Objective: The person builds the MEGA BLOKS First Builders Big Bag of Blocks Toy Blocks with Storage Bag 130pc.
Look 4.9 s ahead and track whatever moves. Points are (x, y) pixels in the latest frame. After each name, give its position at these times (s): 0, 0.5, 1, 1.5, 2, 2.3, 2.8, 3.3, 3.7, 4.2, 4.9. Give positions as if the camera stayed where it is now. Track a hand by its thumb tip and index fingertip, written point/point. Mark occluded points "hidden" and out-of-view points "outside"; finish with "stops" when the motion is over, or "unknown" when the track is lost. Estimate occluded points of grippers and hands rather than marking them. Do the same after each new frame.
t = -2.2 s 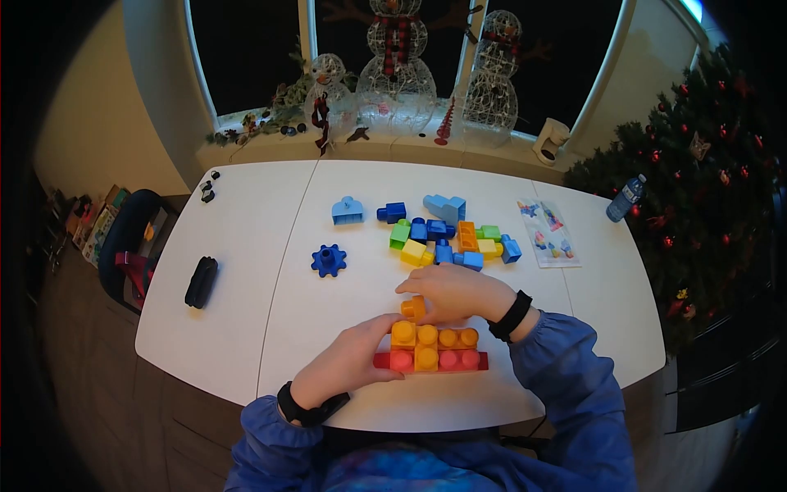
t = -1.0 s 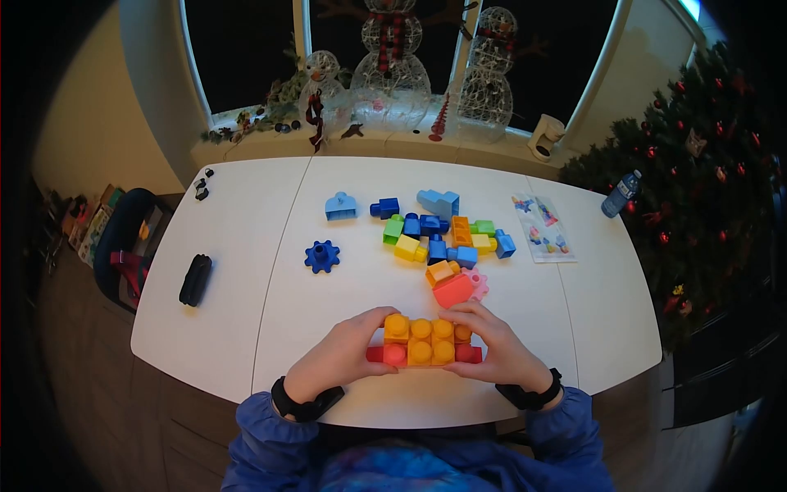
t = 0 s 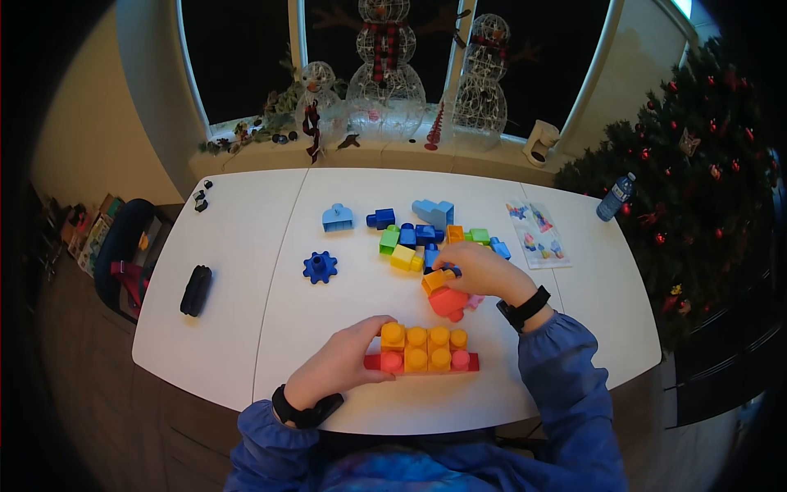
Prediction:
orange single-stud block: (438, 280) (434, 280) (449, 270) (464, 332) stops
orange two-stud block: (455, 235) (455, 235) (455, 235) (455, 235) (455, 235) (456, 238) (454, 236) (451, 266) (435, 302) (430, 326) (431, 335)
right hand: (448, 280)/(439, 269) (442, 282)/(437, 268) (456, 287)/(455, 263) (468, 348)/(463, 323) (461, 344)/(457, 316) (461, 258)/(457, 234) (458, 256)/(448, 227) (458, 296)/(455, 237) (441, 332)/(445, 279) (451, 332)/(447, 308) (451, 343)/(449, 320)

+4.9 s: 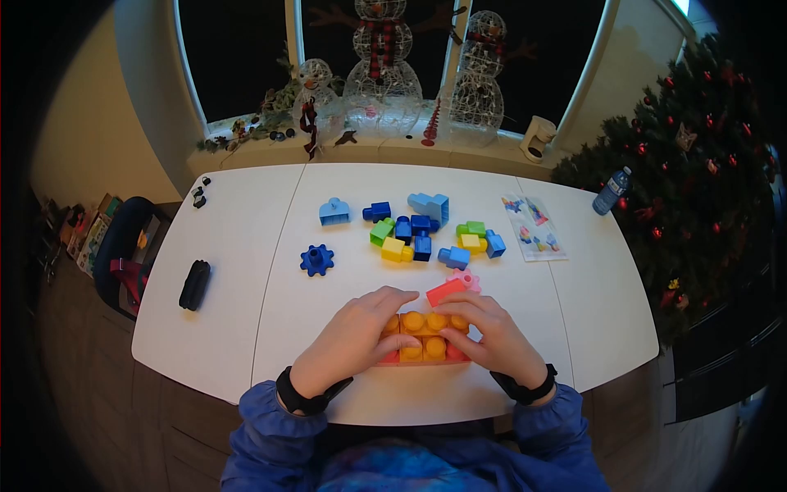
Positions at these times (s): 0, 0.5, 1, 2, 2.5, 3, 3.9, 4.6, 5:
light blue rounded block with axle peg: (334, 212) (334, 212) (334, 212) (345, 201) (396, 325) (399, 331) stops
left hand: (410, 348)/(412, 301) (388, 357)/(389, 301) (374, 307)/(367, 263) (346, 219)/(347, 184) (384, 341)/(396, 299) (389, 354)/(405, 321) (392, 342)/(399, 324) stops
right hand: (445, 332)/(442, 309) (462, 325)/(461, 306) (460, 317)/(460, 299) (460, 320)/(459, 300) (459, 317)/(460, 299) (459, 317)/(460, 298) (458, 317)/(459, 299) (468, 272)/(465, 256) (461, 303)/(448, 279)

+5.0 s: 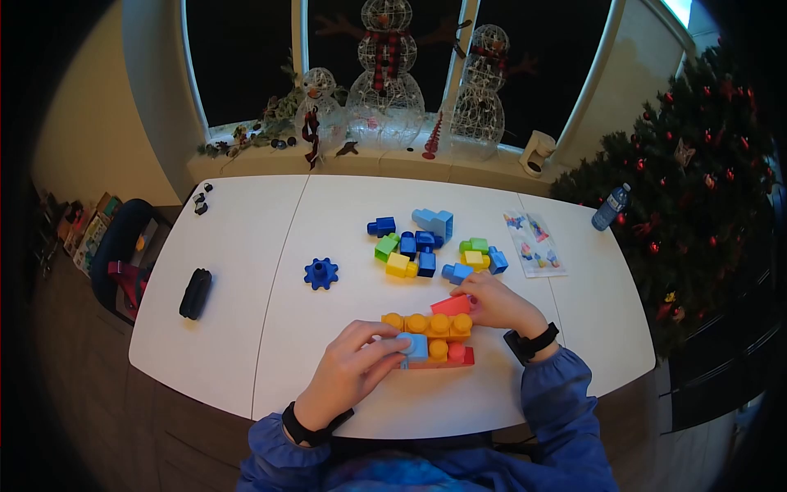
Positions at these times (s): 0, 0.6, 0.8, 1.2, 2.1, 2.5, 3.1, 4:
pink rounded block with axle peg: (451, 306) (464, 297) (483, 303) (454, 356) (451, 346) stops
left hand: (396, 359)/(406, 342) (395, 359)/(405, 343) (396, 359)/(405, 342) (396, 359)/(404, 342) (396, 357)/(407, 340) (397, 357)/(409, 342) (368, 312)/(369, 303) (404, 267)/(407, 252)
right hand: (464, 318)/(452, 295) (468, 321)/(463, 284) (484, 317)/(476, 288) (454, 351)/(456, 342) (452, 336)/(450, 305) (457, 353)/(458, 339) stops

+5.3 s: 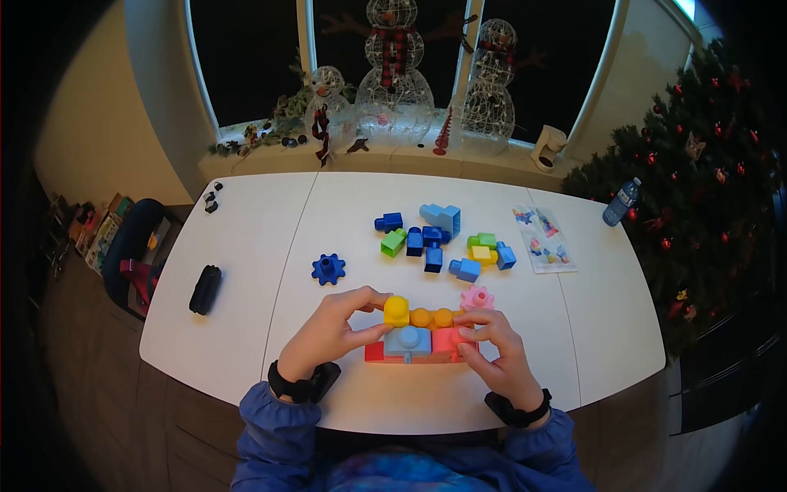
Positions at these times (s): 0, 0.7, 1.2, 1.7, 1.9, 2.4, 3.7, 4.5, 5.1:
dark blue single-stud block: (433, 258) (434, 259) (433, 255) (421, 313) stops
dark blue single-stud block: (435, 235) (435, 235) (435, 235) (435, 235) (435, 235) (434, 236) (448, 311) stops
yellow single-stud block: (483, 255) (483, 255) (483, 255) (483, 255) (483, 255) (483, 255) (483, 255) (480, 254) (486, 293)
left hand: (389, 332)/(388, 303) (407, 355)/(394, 294) stops
right hand: (457, 349)/(461, 338) (429, 256)/(444, 240) (434, 263)/(440, 230) (436, 324)/(420, 294) (436, 312)/(421, 288) (440, 245)/(436, 229) (453, 319)/(454, 301) (485, 261)/(478, 247) (494, 307)/(492, 276)

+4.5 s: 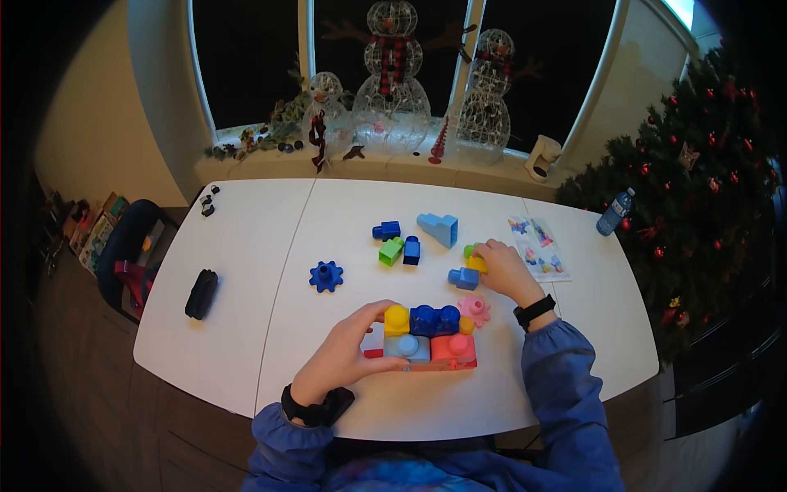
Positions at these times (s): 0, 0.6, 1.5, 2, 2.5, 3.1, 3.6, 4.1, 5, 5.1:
yellow single-stud block: (477, 263) (485, 302) (472, 319) stops
green single-stud block: (391, 251) (391, 251) (391, 251) (397, 248) (390, 291) (399, 310) stops
dark blue single-stud block: (411, 251) (411, 251) (411, 251) (411, 251) (411, 251) (411, 251) (413, 252) (413, 246) (427, 309) (427, 308)
left hand: (407, 366)/(393, 303) (408, 366)/(393, 303) (393, 316)/(387, 282) (396, 256)/(391, 241) (383, 309)/(387, 272) (401, 350)/(388, 286) (407, 362)/(392, 295) (409, 363)/(395, 302) stops
right hand: (482, 270)/(475, 257) (493, 315)/(491, 285) (477, 332)/(470, 304) (477, 332)/(471, 305) (477, 333)/(470, 305) (480, 330)/(470, 308) (420, 260)/(423, 242) (414, 250)/(409, 224) (436, 318)/(428, 289) (425, 285)/(421, 263)

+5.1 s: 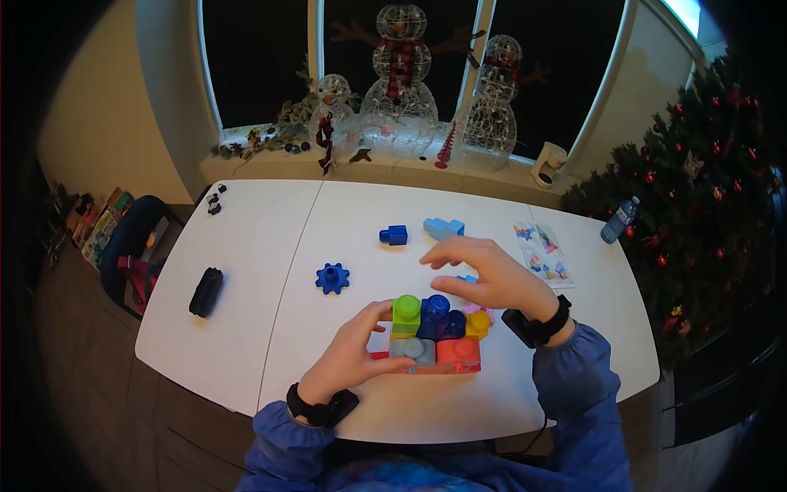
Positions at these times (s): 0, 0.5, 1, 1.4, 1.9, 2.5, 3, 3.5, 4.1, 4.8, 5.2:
dark blue single-stud block: (393, 235) (387, 236) (458, 238) (462, 310) stops
green single-stud block: (486, 256) (486, 256) (486, 256) (486, 256) (486, 256) (496, 245) (494, 312) stops
light blue single-stud block: (467, 280) (467, 280) (467, 280) (467, 280) (467, 280) (467, 280) (467, 280) (467, 280) (473, 282) (442, 296) (440, 299)
right hand: (433, 289)/(429, 267) (396, 245)/(385, 232) (464, 255)/(459, 214) (469, 326)/(465, 294) (488, 281)/(480, 257) (492, 262)/(495, 228) (490, 327)/(497, 292) (487, 328)/(489, 294) (470, 290)/(476, 271) (444, 316)/(450, 269) (469, 298)/(470, 253)

